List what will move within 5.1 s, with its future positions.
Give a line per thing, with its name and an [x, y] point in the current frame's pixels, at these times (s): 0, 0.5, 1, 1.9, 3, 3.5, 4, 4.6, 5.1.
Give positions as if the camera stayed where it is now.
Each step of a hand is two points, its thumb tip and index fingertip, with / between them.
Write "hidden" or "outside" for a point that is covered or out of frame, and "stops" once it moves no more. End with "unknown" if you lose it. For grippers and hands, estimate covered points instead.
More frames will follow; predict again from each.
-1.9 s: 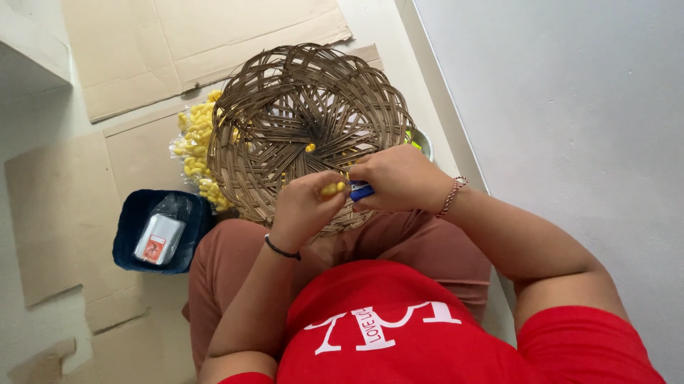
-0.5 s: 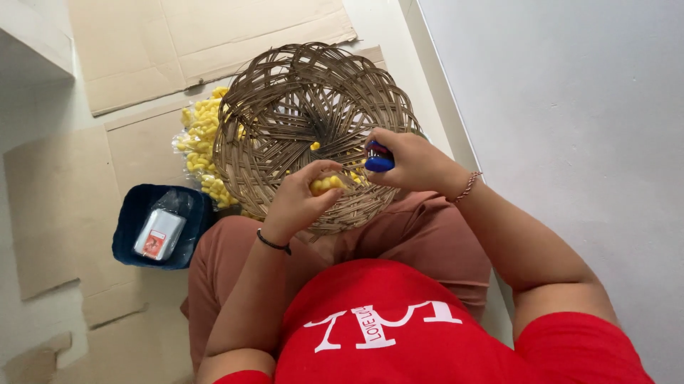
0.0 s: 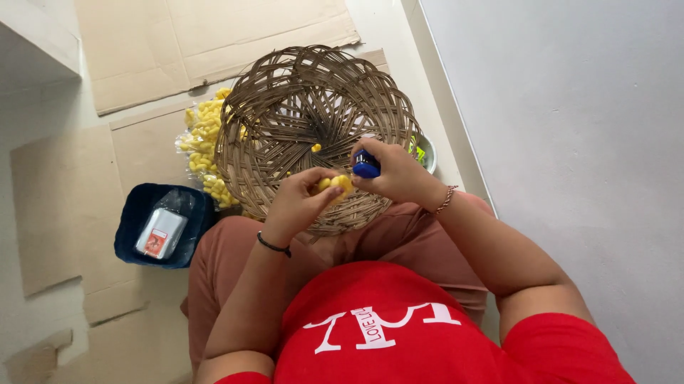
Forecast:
blue stapler: [367, 164] [367, 185] [365, 189] [363, 189] [371, 186] [370, 190] [369, 191] [368, 191] [364, 190]
left hand: [338, 193]/[338, 179] [334, 195]/[335, 179] [337, 199]/[339, 183] [338, 200]/[338, 182] [342, 201]/[344, 184] [345, 207]/[348, 190] [347, 207]/[348, 190] [347, 207]/[348, 189] [337, 203]/[340, 187]
right hand: [352, 185]/[351, 158] [358, 212]/[353, 174] [361, 214]/[362, 184] [360, 206]/[366, 184] [363, 213]/[364, 182] [363, 216]/[359, 185] [364, 213]/[358, 186] stops

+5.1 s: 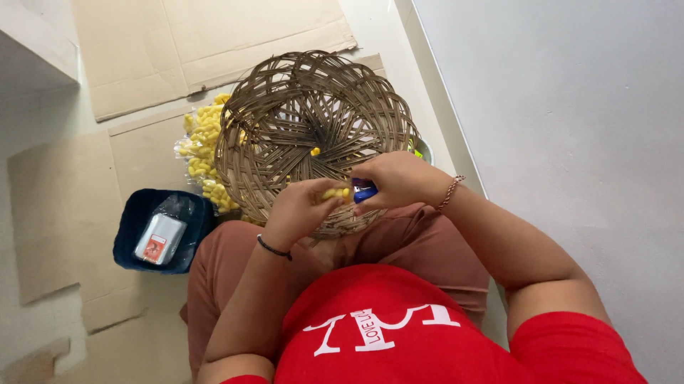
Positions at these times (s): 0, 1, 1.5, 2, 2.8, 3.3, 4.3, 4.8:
blue stapler: [364, 191] [337, 174] [313, 178] stops
clear packet of yellow snacks: [337, 194] [314, 168] [326, 165] [323, 149] [328, 149] [309, 158] [327, 169] [295, 175]
left hand: [337, 204]/[341, 188] [317, 163]/[308, 158] [324, 164]/[320, 157] [338, 159]/[324, 142] [328, 156]/[312, 134] [307, 168]/[293, 132] [330, 173]/[322, 145] [294, 173]/[282, 156]
right hand: [359, 212]/[363, 184] [331, 186]/[328, 169] [323, 184]/[335, 180] [322, 161]/[332, 161] [333, 163]/[335, 157] [327, 178]/[321, 151] [329, 182]/[336, 152] [329, 195]/[325, 167]

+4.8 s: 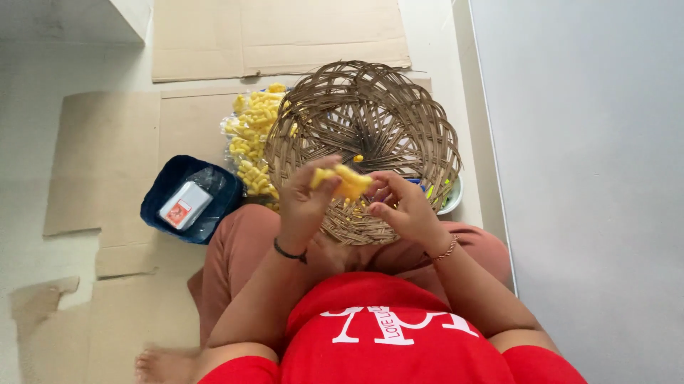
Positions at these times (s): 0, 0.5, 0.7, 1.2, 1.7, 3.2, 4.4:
blue stapler: [411, 186] [358, 191] [352, 185] [370, 168] [384, 170] [403, 183] [427, 179]
clear packet of yellow snacks: [343, 181] [237, 161] [238, 151] hidden hidden hidden hidden
clear packet of yellow snacks: hidden hidden hidden hidden [255, 115] [351, 185] [359, 179]
left hand: [343, 179]/[336, 161] [245, 158]/[225, 149] [262, 163]/[243, 150] [271, 135]/[263, 95] [262, 132]/[259, 116] [364, 178]/[362, 166] [369, 190]/[370, 181]
right hand: [368, 208]/[368, 180] [386, 207]/[384, 192] [384, 207]/[382, 195] [385, 212]/[384, 201] [384, 209]/[383, 199] [387, 199]/[387, 175] [377, 188]/[384, 161]

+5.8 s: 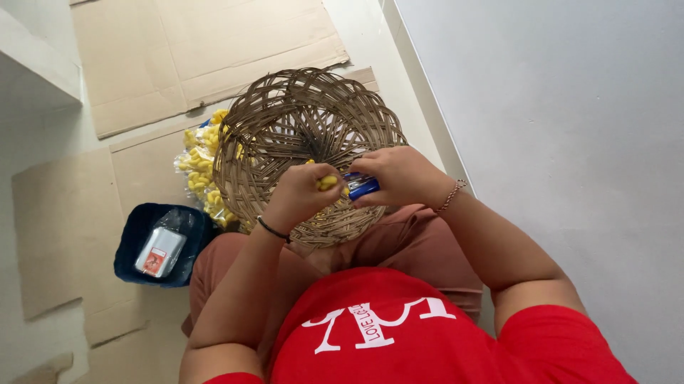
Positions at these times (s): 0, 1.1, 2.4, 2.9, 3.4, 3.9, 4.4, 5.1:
blue stapler: [362, 186] [355, 185] [352, 176] [358, 161] [367, 178] [361, 185] [360, 183] [356, 188]
left hand: [337, 188]/[338, 181] [346, 202]/[341, 179] [327, 177]/[328, 165] [336, 181]/[337, 169] [331, 186]/[333, 177] [341, 191]/[343, 180] [344, 200]/[344, 175] [349, 199]/[341, 180]
right hand: [357, 208]/[353, 171] [354, 203]/[351, 177] [346, 193]/[352, 168] [337, 185]/[341, 157] [357, 204]/[358, 170] [356, 210]/[349, 173] [359, 202]/[351, 174] [352, 201]/[355, 180]

